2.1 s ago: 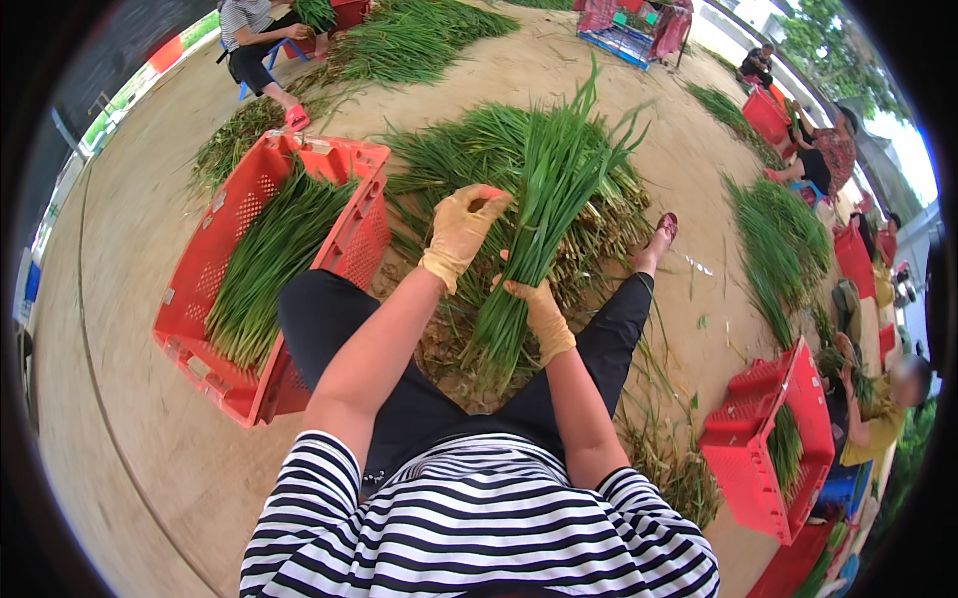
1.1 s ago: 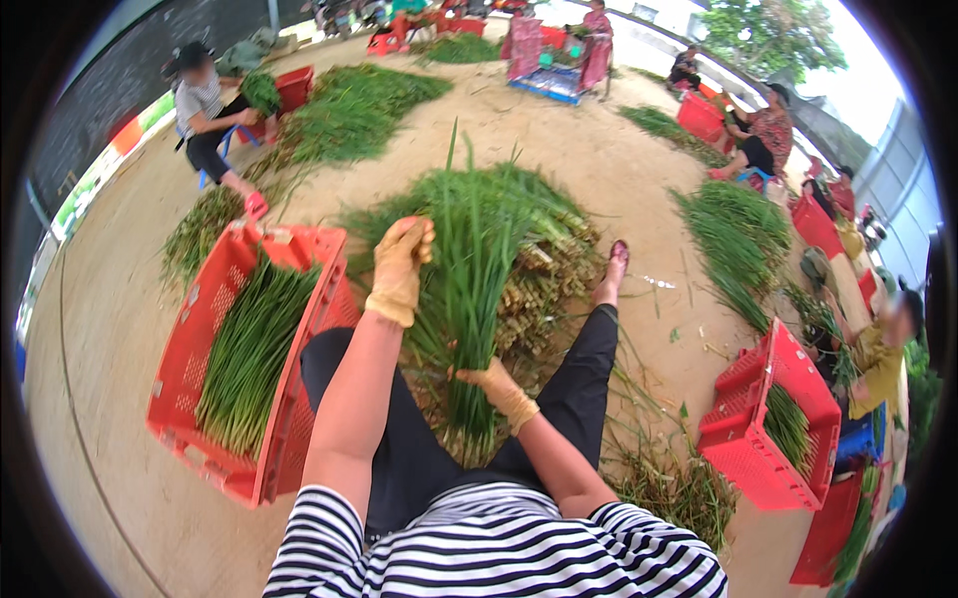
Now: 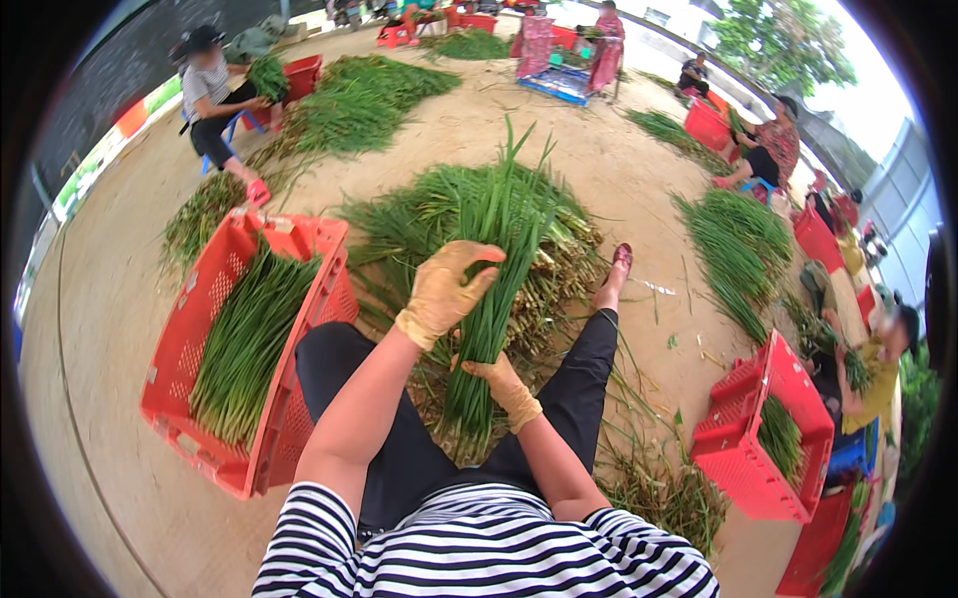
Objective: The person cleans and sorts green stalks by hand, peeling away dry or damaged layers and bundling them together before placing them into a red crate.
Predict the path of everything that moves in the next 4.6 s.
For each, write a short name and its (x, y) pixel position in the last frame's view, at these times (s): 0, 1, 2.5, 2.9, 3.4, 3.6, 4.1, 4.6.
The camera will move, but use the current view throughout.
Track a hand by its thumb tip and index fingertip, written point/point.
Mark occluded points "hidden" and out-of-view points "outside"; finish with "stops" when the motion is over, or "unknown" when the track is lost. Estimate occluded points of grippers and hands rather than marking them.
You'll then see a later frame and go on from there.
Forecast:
bundle of green stalks: (491, 299) (494, 293) (483, 310) (489, 307) (484, 307) (483, 305) (467, 297) (461, 291)
left hand: (492, 267)/(494, 252) (460, 252)/(462, 221) (459, 240)/(450, 237) (468, 234)/(461, 235) (468, 238)/(456, 233) (464, 241)/(455, 237) (445, 239)/(438, 239) (443, 246)/(440, 239)
right hand: (464, 363)/(460, 334) (462, 372)/(457, 339) (460, 376)/(456, 340) (462, 374)/(459, 341) (458, 376)/(456, 342) (458, 377)/(456, 343) (450, 378)/(445, 344) (449, 377)/(443, 352)

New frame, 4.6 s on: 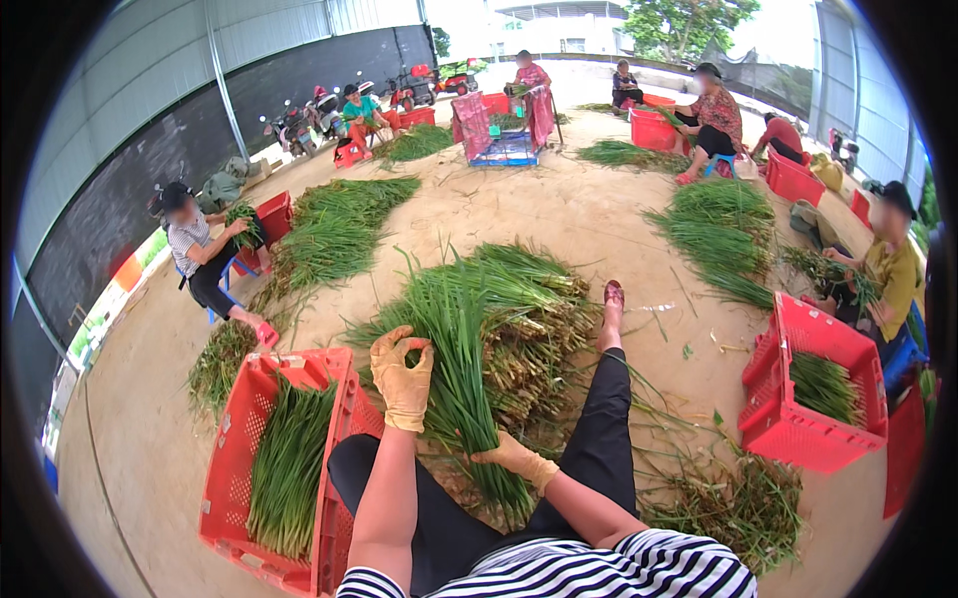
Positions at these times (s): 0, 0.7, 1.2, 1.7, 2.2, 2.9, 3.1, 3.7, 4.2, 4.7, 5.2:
bundle of green stalks: (461, 381) (459, 384) (463, 386) (480, 382) (501, 384) (465, 431) (476, 427) (482, 435) (454, 417) (335, 367) (337, 373)
left hand: (427, 350)/(423, 345) (419, 343)/(421, 347) (382, 333)/(344, 315) (391, 339)/(350, 324) (494, 444)/(463, 404) (504, 455)/(467, 432) (510, 453)/(474, 431) (513, 456)/(481, 434) (477, 433)/(467, 427) (316, 338)/(323, 340) (285, 353)/(289, 349)
right hand: (472, 458)/(463, 437) (471, 456)/(464, 441) (476, 455)/(467, 434) (481, 442)/(474, 417) (484, 435)/(488, 419) (485, 455)/(469, 443) (498, 441)/(480, 435) (485, 455)/(480, 440) (475, 468)/(475, 437) (518, 407)/(515, 412) (517, 365)/(515, 353)

